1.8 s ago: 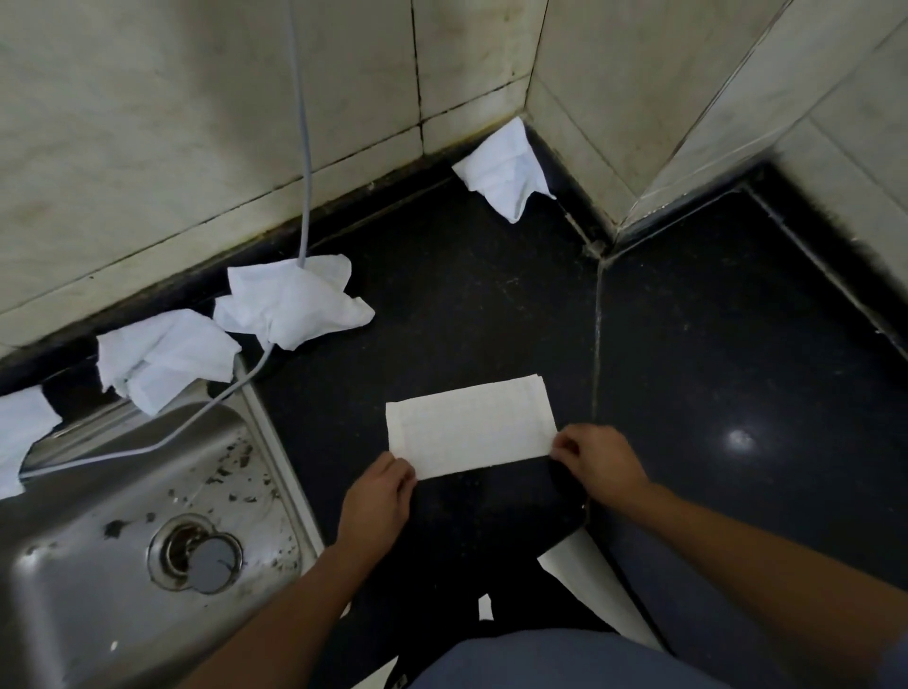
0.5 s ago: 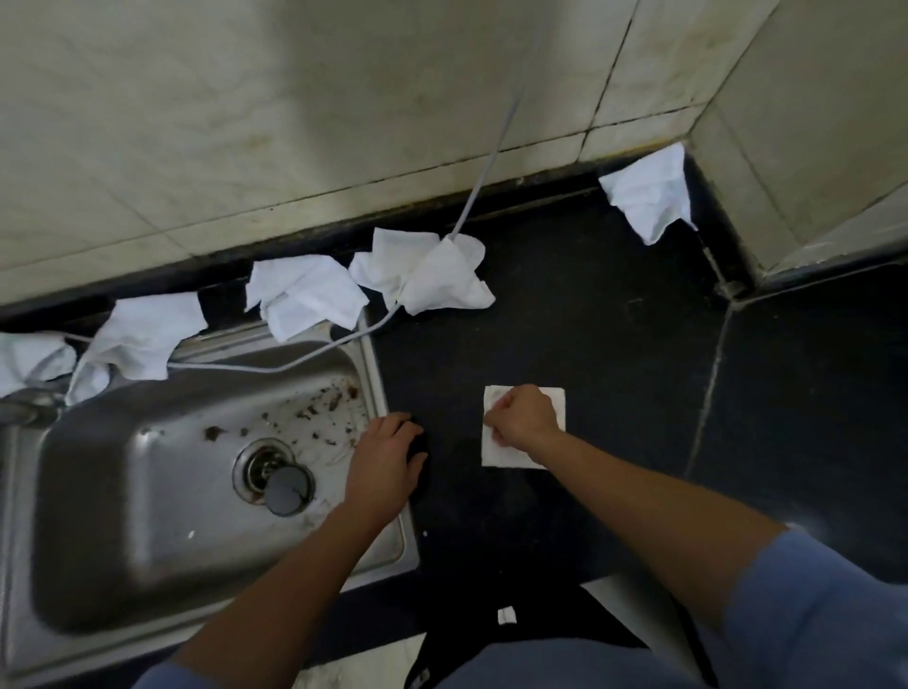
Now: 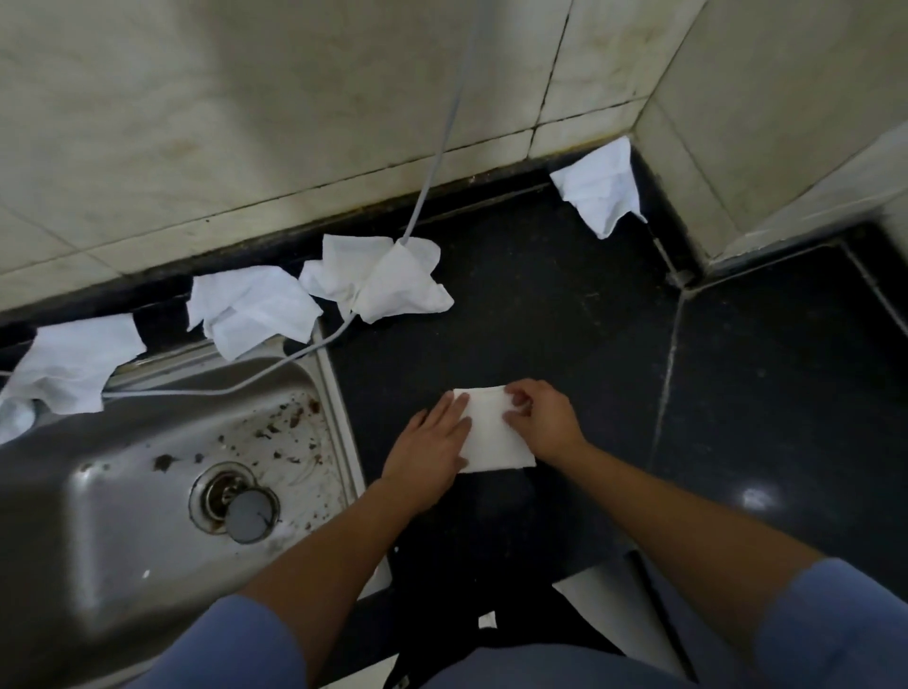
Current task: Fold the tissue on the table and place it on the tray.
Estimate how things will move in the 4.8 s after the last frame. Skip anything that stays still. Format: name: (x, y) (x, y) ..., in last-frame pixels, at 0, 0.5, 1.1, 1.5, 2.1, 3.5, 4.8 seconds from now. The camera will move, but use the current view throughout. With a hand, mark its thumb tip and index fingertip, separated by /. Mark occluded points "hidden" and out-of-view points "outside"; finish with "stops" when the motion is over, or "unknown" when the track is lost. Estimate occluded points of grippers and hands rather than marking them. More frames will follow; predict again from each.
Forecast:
white tissue: (492, 429) (491, 429) (497, 445) (602, 530) outside hidden hidden
left hand: (464, 451)/(471, 408) (459, 457)/(462, 409) (367, 555)/(363, 515) (428, 515)/(438, 470) outside unknown
right hand: (508, 413)/(507, 389) (536, 431)/(532, 429) (491, 423)/(490, 406) (582, 500)/(593, 501) outside unknown

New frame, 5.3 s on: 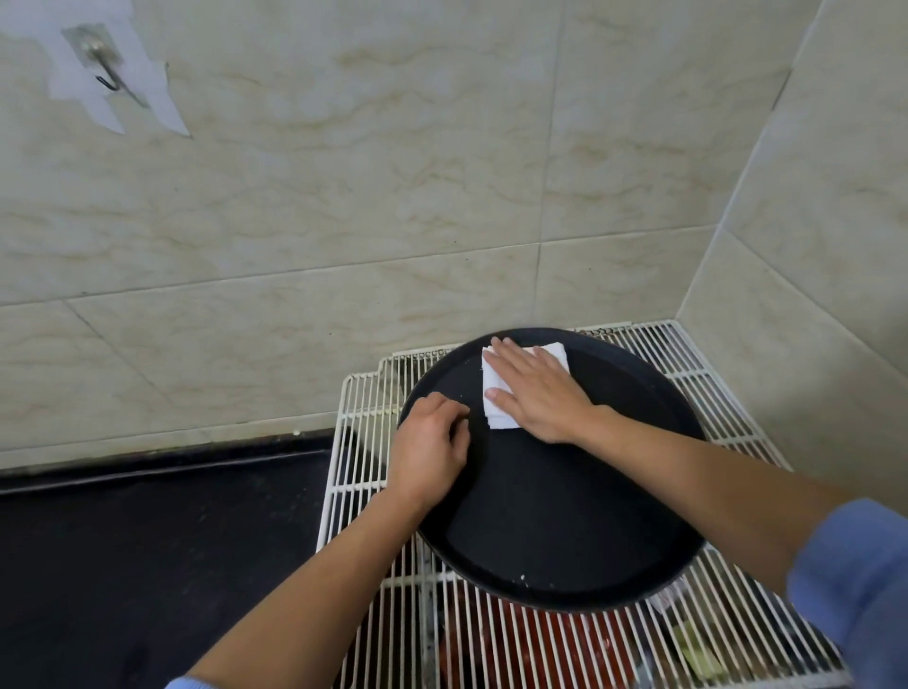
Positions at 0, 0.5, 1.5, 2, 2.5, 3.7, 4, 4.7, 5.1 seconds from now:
left hand: (463, 423)/(467, 415) (304, 483)/(307, 474) outside unknown
right hand: (492, 387)/(488, 348) (400, 416)/(408, 385) outside outside outside outside outside outside outside

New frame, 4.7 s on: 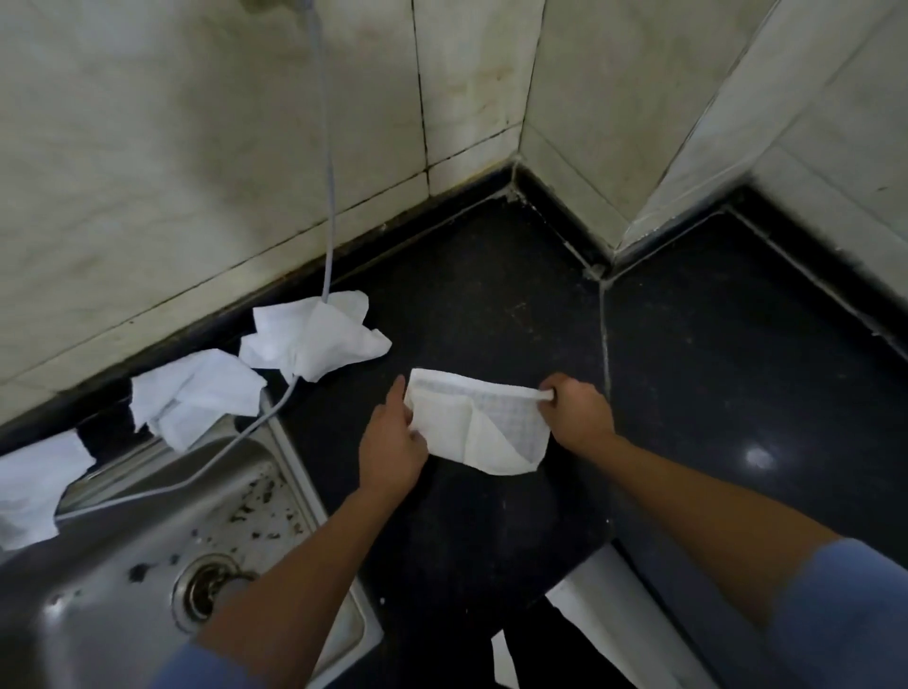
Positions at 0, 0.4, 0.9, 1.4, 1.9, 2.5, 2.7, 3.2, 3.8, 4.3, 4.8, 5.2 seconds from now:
white tissue: (478, 420) (480, 448) (484, 430) (492, 440) (503, 468) (502, 461) (504, 458) (508, 444) (506, 437) (506, 438) (509, 438) (457, 447)
left hand: (412, 438)/(406, 380) (411, 534)/(436, 514) (449, 455)/(441, 402) (482, 481)/(468, 446) (470, 577)/(465, 559) (505, 567)/(488, 526) (480, 555)/(483, 540) (435, 433)/(435, 429) (432, 409)/(421, 403) (432, 485)/(423, 477) (438, 471)/(433, 421) (373, 524)/(360, 476)
right hand: (550, 400)/(544, 392) (529, 419)/(521, 404) (512, 447)/(511, 422) (552, 481)/(554, 481) (589, 529)/(582, 526) (572, 509)/(571, 510) (581, 517)/(578, 520) (565, 407)/(558, 404) (566, 391)/(566, 384) (589, 458)/(583, 460) (565, 418)/(573, 418) (444, 437)/(447, 430)

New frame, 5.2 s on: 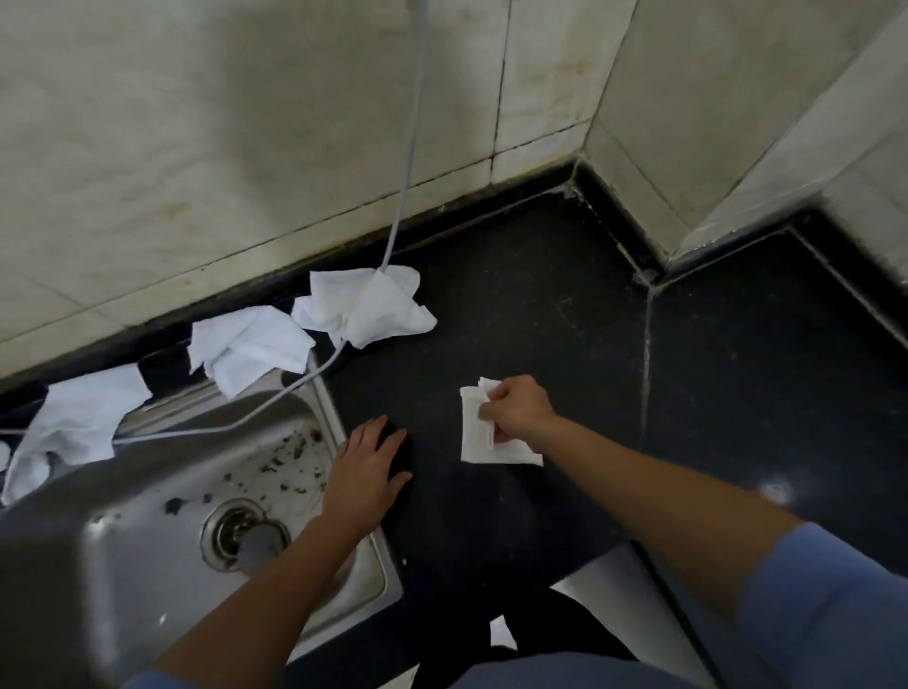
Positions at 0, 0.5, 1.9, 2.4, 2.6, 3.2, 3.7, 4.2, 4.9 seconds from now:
white tissue: (497, 425) (501, 425) (549, 432) outside outside hidden hidden hidden hidden
left hand: (404, 487)/(396, 441) (450, 450)/(453, 417) (426, 489)/(431, 439) outside outside unknown
right hand: (482, 415)/(486, 408) (511, 415)/(509, 402) (544, 443)/(557, 431) outside outside unknown

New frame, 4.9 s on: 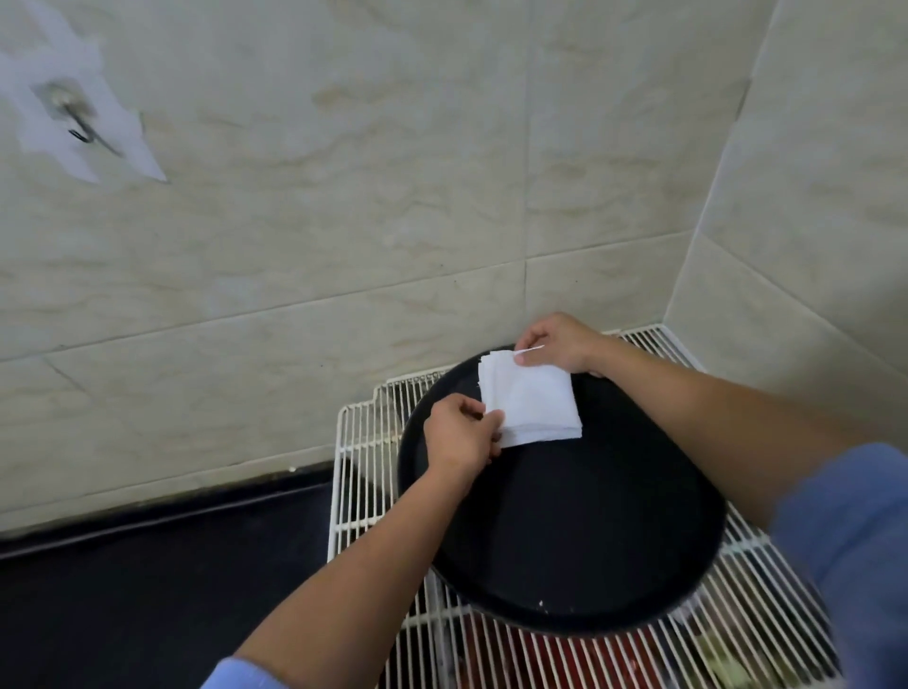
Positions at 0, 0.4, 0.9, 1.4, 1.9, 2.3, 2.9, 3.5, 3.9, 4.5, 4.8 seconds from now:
white tissue: (532, 398) (522, 401) (521, 368) (521, 368) hidden hidden hidden hidden hidden hidden hidden
left hand: (497, 413)/(484, 415) (477, 410)/(474, 423) (305, 485)/(300, 491) outside outside unknown
right hand: (514, 363)/(518, 358) (494, 383)/(486, 357) (392, 418)/(393, 384) outside outside unknown

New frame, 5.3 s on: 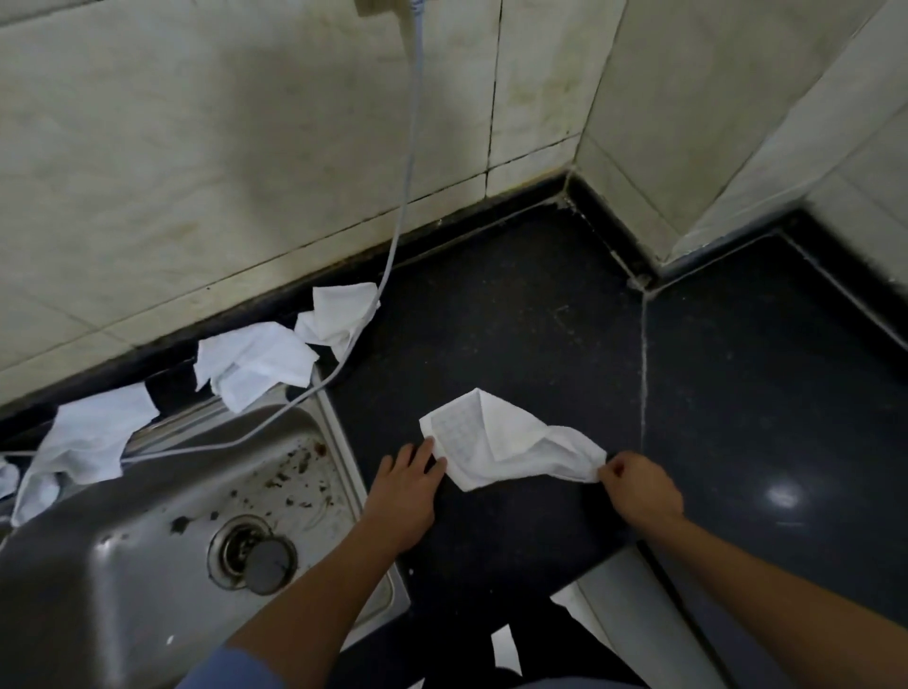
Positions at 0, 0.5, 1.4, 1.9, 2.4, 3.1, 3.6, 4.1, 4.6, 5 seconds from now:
white tissue: (506, 442) (508, 427) (512, 411) (506, 439) (514, 440) (496, 425) (505, 432) (504, 409) stops
left hand: (426, 493)/(441, 452) (430, 502)/(442, 453) (473, 390)/(470, 406) (468, 490)/(450, 477) (424, 431)/(405, 415) (488, 480)/(488, 478) (469, 548)/(475, 530) (430, 403)/(430, 401) (456, 435)/(455, 433) (439, 467)/(435, 453)
right hand: (605, 468)/(609, 474) (532, 361)/(533, 366) (531, 419)/(526, 405) (526, 415)/(531, 405) (529, 363)/(531, 339) (575, 490)/(557, 462) (605, 499)/(601, 485) (552, 359)/(550, 356) (530, 403)/(529, 400) (574, 410)/(576, 409)

